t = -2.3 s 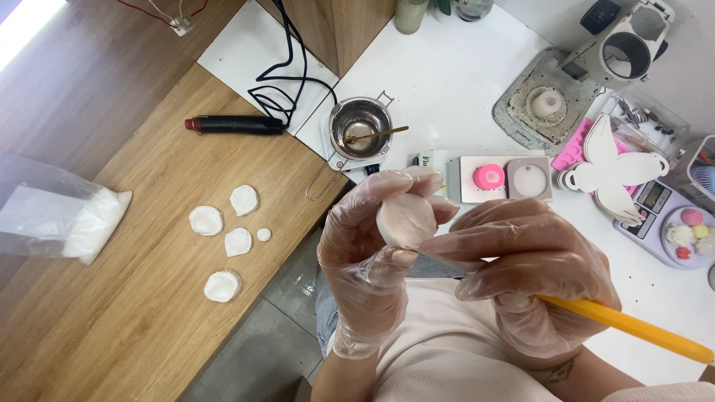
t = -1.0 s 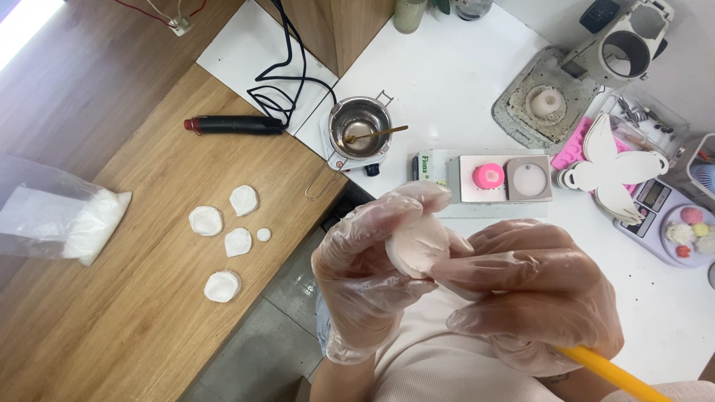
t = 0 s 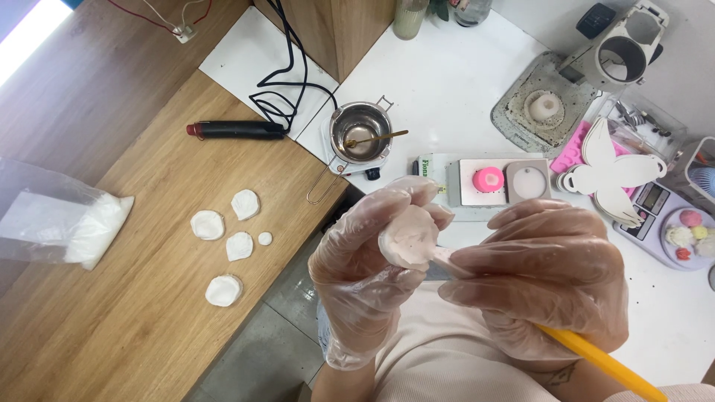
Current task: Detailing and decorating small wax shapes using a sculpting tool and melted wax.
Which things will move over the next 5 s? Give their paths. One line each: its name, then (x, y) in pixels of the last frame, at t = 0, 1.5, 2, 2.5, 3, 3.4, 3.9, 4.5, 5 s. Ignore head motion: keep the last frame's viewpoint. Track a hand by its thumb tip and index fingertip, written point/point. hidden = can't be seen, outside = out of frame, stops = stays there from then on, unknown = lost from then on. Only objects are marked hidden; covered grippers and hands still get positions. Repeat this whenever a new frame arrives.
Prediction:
yellow sculpting tool: (581, 346) (455, 182) (474, 136) (435, 96) (423, 112) (426, 104) (453, 101) (451, 128) (445, 137)
small round wax piece: (409, 237) (371, 147) (365, 140) (370, 134) (379, 136) (379, 128) (370, 130) stops
left hand: (428, 275)/(402, 203) (378, 159)/(359, 130) (350, 141)/(363, 122) (373, 140)/(364, 121) (384, 141)/(373, 111) (383, 137)/(373, 105) (368, 132)/(364, 116) (366, 138)/(368, 118) (364, 143)/(362, 122)
right hand: (450, 301)/(452, 276) (400, 165)/(401, 139) (427, 127)/(425, 123) (423, 114)/(395, 111) (408, 128)/(389, 125) (402, 128)/(394, 124) (400, 137)/(432, 144) (387, 162)/(434, 162) (387, 161)/(429, 170)

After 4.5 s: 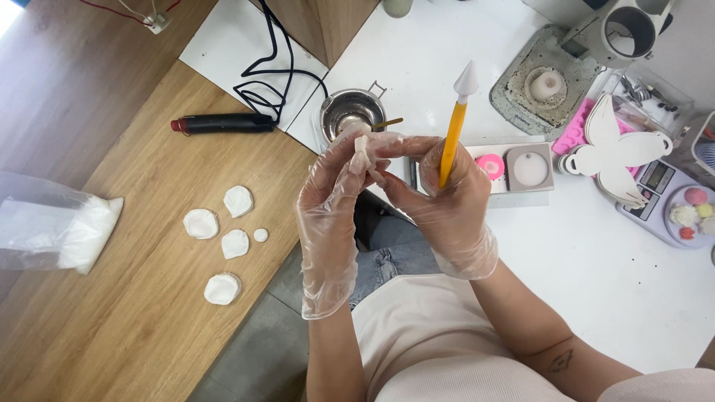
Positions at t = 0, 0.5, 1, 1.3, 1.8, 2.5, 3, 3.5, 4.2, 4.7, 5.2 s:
yellow sculpting tool: (451, 145) (445, 155) (446, 154) (465, 127) (460, 110) (442, 116) (439, 114) (440, 118) (400, 112) (380, 111) (381, 111)
small round wax piece: (363, 151) (362, 151) (366, 156) (370, 155) (370, 149) (370, 150) (362, 153) (351, 157) (319, 164) stops
left hand: (359, 159)/(360, 132) (357, 164)/(355, 136) (364, 167)/(359, 138) (363, 167)/(360, 138) (362, 162)/(359, 134) (371, 167)/(360, 137) (354, 160)/(356, 138) (330, 160)/(352, 141) (304, 166)/(318, 152) (310, 167)/(318, 150) (312, 171)/(322, 154)
right hand: (383, 181)/(433, 184) (382, 179)/(429, 192) (386, 174)/(428, 189) (397, 156)/(441, 169) (400, 145)/(439, 156) (383, 160)/(423, 158) (392, 146)/(422, 151) (408, 136)/(426, 143) (374, 135)/(394, 138) (377, 136)/(390, 136) (379, 137)/(388, 136)

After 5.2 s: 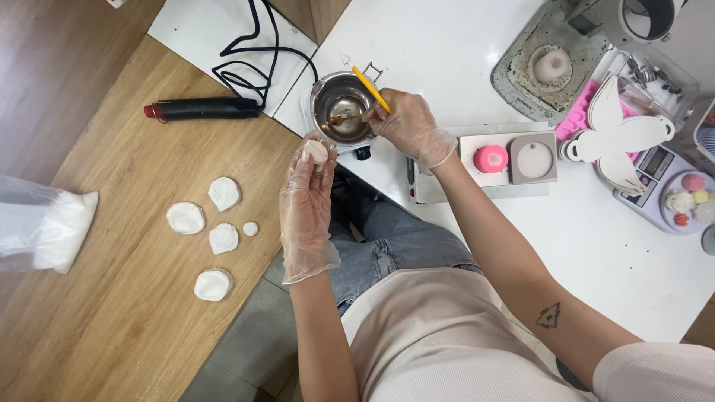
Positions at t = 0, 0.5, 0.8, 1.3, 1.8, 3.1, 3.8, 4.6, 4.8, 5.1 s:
yellow sculpting tool: (373, 92) (432, 83) (439, 151) (440, 167) (434, 178) (406, 136) (400, 134) (400, 136) (399, 137) (389, 137)
small round wax piece: (315, 151) (328, 147) (336, 149) (330, 151) (336, 147) (349, 101) (347, 110) stops
left hand: (303, 157)/(313, 139) (313, 155)/(323, 130) (322, 159)/(330, 135) (323, 163)/(322, 132) (334, 159)/(325, 130) (353, 109)/(343, 93) (348, 117)/(341, 103) (347, 113)/(345, 103) stops
right hand: (371, 120)/(381, 118) (421, 96)/(386, 109) (395, 159)/(397, 148) (395, 166)/(399, 154) (390, 167)/(393, 161) (379, 120)/(384, 110) (376, 119)/(380, 111) (375, 121)/(382, 115) (375, 122)/(380, 112) (370, 120)/(375, 107)

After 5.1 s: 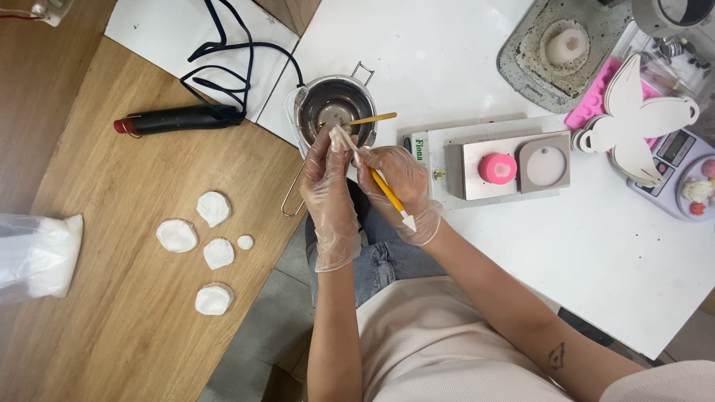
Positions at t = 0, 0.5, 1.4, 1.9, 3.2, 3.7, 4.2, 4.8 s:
yellow sculpting tool: (382, 184) (389, 173) (387, 180) (386, 181) (386, 186) (417, 184) (423, 196) (415, 192)
small round wax piece: (337, 138) (336, 137) (336, 134) (336, 137) (304, 171) (226, 230) (244, 237) (244, 237)
left hand: (337, 147)/(334, 129) (332, 144)/(328, 126) (332, 139)/(329, 124) (328, 143)/(328, 128) (294, 152)/(309, 135) (223, 192)/(251, 192) (253, 221)/(237, 216) (256, 235)/(235, 230)
right hand: (359, 161)/(364, 152) (364, 150)/(373, 148) (362, 160)/(371, 158) (361, 159)/(368, 155) (358, 174)/(365, 175) (390, 171)/(398, 174) (384, 183)/(394, 183) (378, 184)/(386, 185)

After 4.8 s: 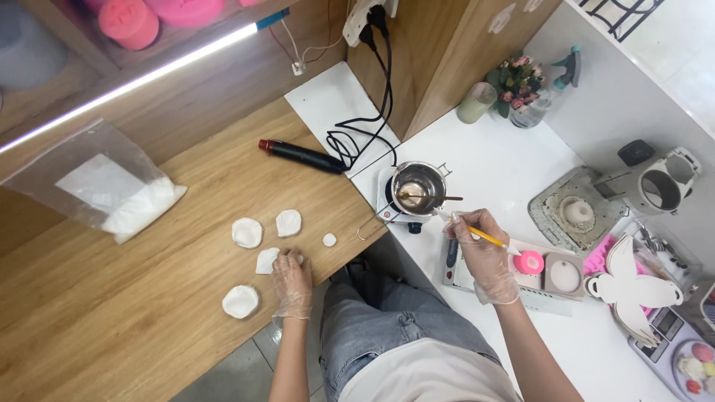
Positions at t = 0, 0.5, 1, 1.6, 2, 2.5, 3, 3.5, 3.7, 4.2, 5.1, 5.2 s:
yellow sculpting tool: (480, 233) (492, 231) (493, 230) (504, 230) (537, 239) (563, 267) (538, 253) (524, 239) (525, 244) (536, 233) (559, 235) (600, 252)
small round wax piece: (298, 258) (299, 258) (295, 261) (338, 237) (432, 243) (464, 256) (467, 242) (463, 241) (457, 241) (456, 230) (416, 200) (419, 200)
left hand: (309, 260)/(296, 248) (303, 260)/(294, 250) (299, 261)/(293, 257) (326, 240)/(328, 228) (442, 268)/(428, 222) (476, 281)/(466, 233) (482, 261)/(462, 221) (460, 252)/(457, 218) (466, 256)/(464, 221) (460, 243)/(460, 196) (403, 208)/(418, 181) (396, 209)/(419, 177)
right hand: (455, 219)/(459, 224) (469, 218)/(470, 222) (468, 215)/(470, 220) (478, 212)/(479, 218) (523, 219)/(519, 223) (549, 259)/(536, 246) (501, 243)/(498, 218) (487, 237)/(485, 211) (481, 243)/(483, 213) (478, 232)/(482, 192) (517, 195)/(507, 181) (563, 201)/(544, 190)

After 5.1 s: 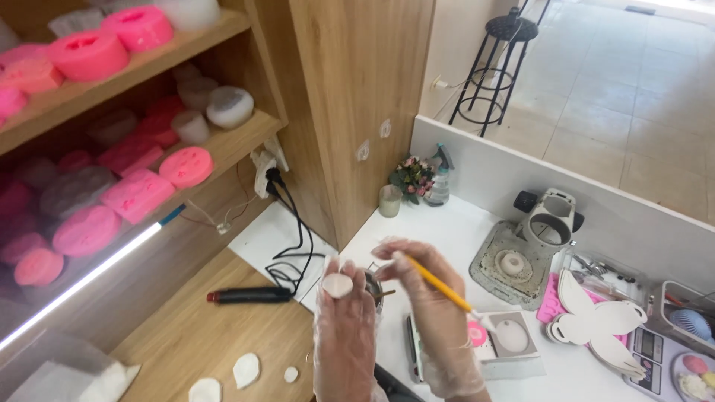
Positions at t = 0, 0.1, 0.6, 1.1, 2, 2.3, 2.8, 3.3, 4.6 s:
yellow sculpting tool: (433, 281) (460, 286) (472, 309) (458, 349) (480, 365) (469, 356) (471, 357) (478, 362) (450, 398)
small round wax piece: (337, 285) (333, 284) (349, 291) (355, 312) (363, 315) (358, 311) (356, 311) (359, 317) (350, 315)
left hand: (322, 295)/(334, 268) (310, 298)/(326, 266) (327, 308)/(344, 270) (334, 326)/(338, 285) (342, 326)/(347, 280) (343, 330)/(344, 281) (341, 324)/(345, 278) (354, 336)/(346, 282) (347, 337)/(334, 290)
right hand: (390, 259)/(385, 250) (420, 254)/(408, 250) (425, 294)/(424, 281) (402, 334)/(411, 318) (410, 341)/(413, 342) (396, 335)/(406, 334) (401, 335)/(408, 336) (405, 340)/(413, 332) (386, 357)/(403, 348)

